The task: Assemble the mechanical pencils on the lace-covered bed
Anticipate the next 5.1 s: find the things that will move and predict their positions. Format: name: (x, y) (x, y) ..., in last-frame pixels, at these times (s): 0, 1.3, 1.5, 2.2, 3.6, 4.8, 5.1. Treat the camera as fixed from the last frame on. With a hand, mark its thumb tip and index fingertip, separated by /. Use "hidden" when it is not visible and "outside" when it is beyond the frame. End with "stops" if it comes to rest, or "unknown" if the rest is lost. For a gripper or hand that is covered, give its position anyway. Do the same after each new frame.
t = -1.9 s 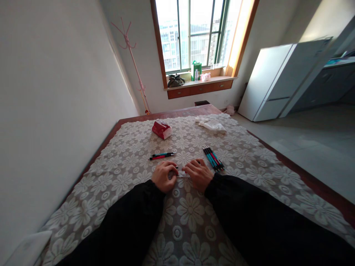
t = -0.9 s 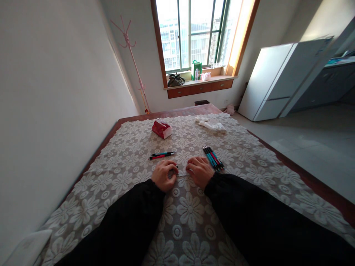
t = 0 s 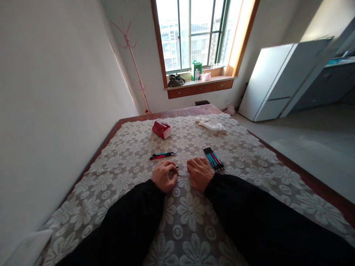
red pencil with black grip: (177, 167) (176, 169) (175, 169) (185, 173) (187, 171) (180, 172) (180, 172)
right hand: (190, 173)/(188, 172) (189, 170)/(188, 170) (191, 168)/(189, 168) (184, 174)/(186, 173) (189, 170)/(186, 170) (199, 171)/(195, 171) (198, 171)/(195, 170)

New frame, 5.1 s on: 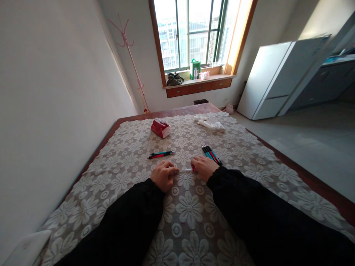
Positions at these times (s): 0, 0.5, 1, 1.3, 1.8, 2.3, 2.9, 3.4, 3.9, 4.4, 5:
left hand: (172, 174)/(179, 171) (173, 173)/(180, 171) (176, 172)/(183, 171) (177, 173)/(180, 169) (179, 173)/(179, 167) (178, 172)/(175, 164) (178, 172)/(172, 163) (179, 170)/(175, 163) (184, 171)/(179, 167) (180, 167)/(181, 165) (181, 170)/(183, 170)
right hand: (197, 169)/(194, 169) (197, 170)/(193, 170) (187, 171)/(185, 172) (184, 171)/(182, 172) (184, 173)/(182, 172) (183, 172)/(182, 169) (183, 171)/(180, 173) (180, 172)/(179, 172) (181, 170)/(180, 169) (188, 161)/(187, 159) (187, 161)/(195, 174)

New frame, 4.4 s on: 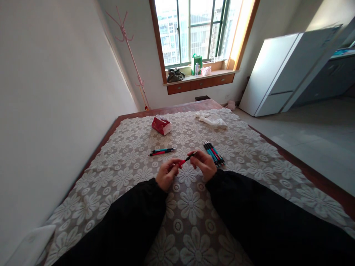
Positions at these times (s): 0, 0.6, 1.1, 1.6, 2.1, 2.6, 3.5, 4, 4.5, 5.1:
red pencil with black grip: (184, 162) (184, 166) (183, 165) (184, 166) (183, 165) (184, 165) (185, 168) (185, 170) (184, 183) (193, 169)
left hand: (181, 164)/(182, 162) (183, 166)/(185, 166) (182, 166)/(184, 167) (182, 166)/(183, 168) (183, 165)/(184, 168) (184, 168)/(184, 168) (183, 167)/(184, 177) (187, 172)/(186, 178) (189, 179)/(190, 183) (193, 189)/(194, 171)
right hand: (190, 158)/(188, 156) (189, 157)/(197, 170) (187, 163)/(186, 162) (187, 162)/(186, 164) (189, 159)/(186, 162) (190, 160)/(186, 162) (189, 160)/(184, 162) (189, 161)/(185, 166) (188, 164)/(185, 171) (196, 150)/(193, 157)

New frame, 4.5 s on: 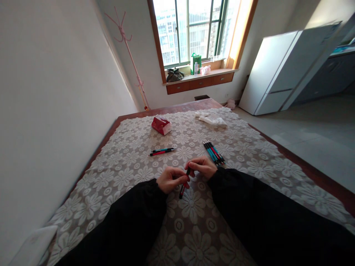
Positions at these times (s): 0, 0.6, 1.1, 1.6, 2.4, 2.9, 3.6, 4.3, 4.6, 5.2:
red pencil with black grip: (185, 183) (193, 169) (190, 167) (177, 161) (162, 155) (163, 154) (177, 161) (182, 164) (186, 169) (205, 150)
teal pencil with black grip: (210, 153) (210, 153) (210, 153) (207, 151) (186, 162) (187, 163) (222, 148) hidden hidden hidden
left hand: (190, 179)/(190, 183) (193, 189)/(194, 171) (193, 186)/(196, 172) (182, 165)/(174, 158) (166, 156)/(162, 154) (169, 156)/(163, 154) (183, 165)/(178, 161) (186, 172)/(182, 161) (190, 177)/(187, 161) (159, 156)/(163, 151)
right hand: (188, 163)/(185, 171) (196, 150)/(193, 156) (190, 156)/(183, 158) (207, 153)/(210, 153) (189, 162)/(188, 164) (188, 164)/(188, 165) (220, 150)/(222, 151) (188, 157)/(191, 160) (184, 168)/(187, 169) (207, 152)/(211, 154)

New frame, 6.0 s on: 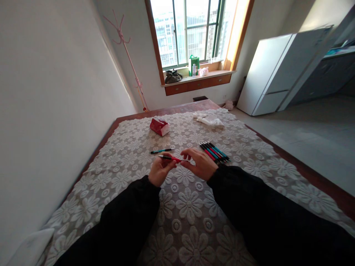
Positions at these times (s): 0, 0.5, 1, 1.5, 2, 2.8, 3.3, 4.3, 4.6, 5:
red pencil with black grip: (175, 160) (179, 166) (180, 170) (181, 168) (180, 173) (180, 169) (180, 165) (176, 167) (172, 166) (169, 165)
left hand: (177, 161)/(172, 159) (181, 170)/(176, 164) (178, 171)/(180, 172) (179, 171)/(179, 169) (177, 172)/(175, 179) (177, 167)/(177, 174) (178, 167)/(179, 167) (173, 162)/(175, 168) (169, 158)/(171, 164) (165, 156)/(168, 162)
right hand: (181, 162)/(181, 157) (184, 167)/(180, 168) (183, 171)/(183, 172) (183, 169)/(185, 171) (181, 174)/(184, 175) (181, 170)/(182, 170) (182, 168)/(182, 168) (189, 164)/(186, 166) (190, 163)/(188, 164) (190, 161)/(188, 163)

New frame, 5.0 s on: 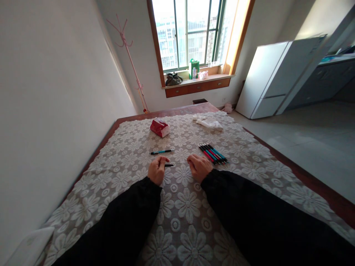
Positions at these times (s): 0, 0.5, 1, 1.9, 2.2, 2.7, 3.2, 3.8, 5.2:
red pencil with black grip: (169, 166) (176, 165) (176, 167) (174, 165) (174, 164) (174, 164) (174, 164) (174, 164) (174, 167)
left hand: (165, 157)/(168, 163) (174, 166)/(174, 165) (175, 171)/(175, 169) (171, 167)/(175, 167) (171, 167)/(176, 167) (168, 168)/(175, 168) (171, 169)/(173, 168) (172, 170)/(174, 171) (173, 169)/(177, 167)
right hand: (190, 162)/(188, 164) (186, 167)/(185, 168) (190, 167)/(189, 166) (182, 173)/(184, 168) (181, 171)/(187, 166) (182, 172)/(180, 169) (186, 169)/(183, 170) (187, 167)/(184, 167) (186, 165)/(185, 165)

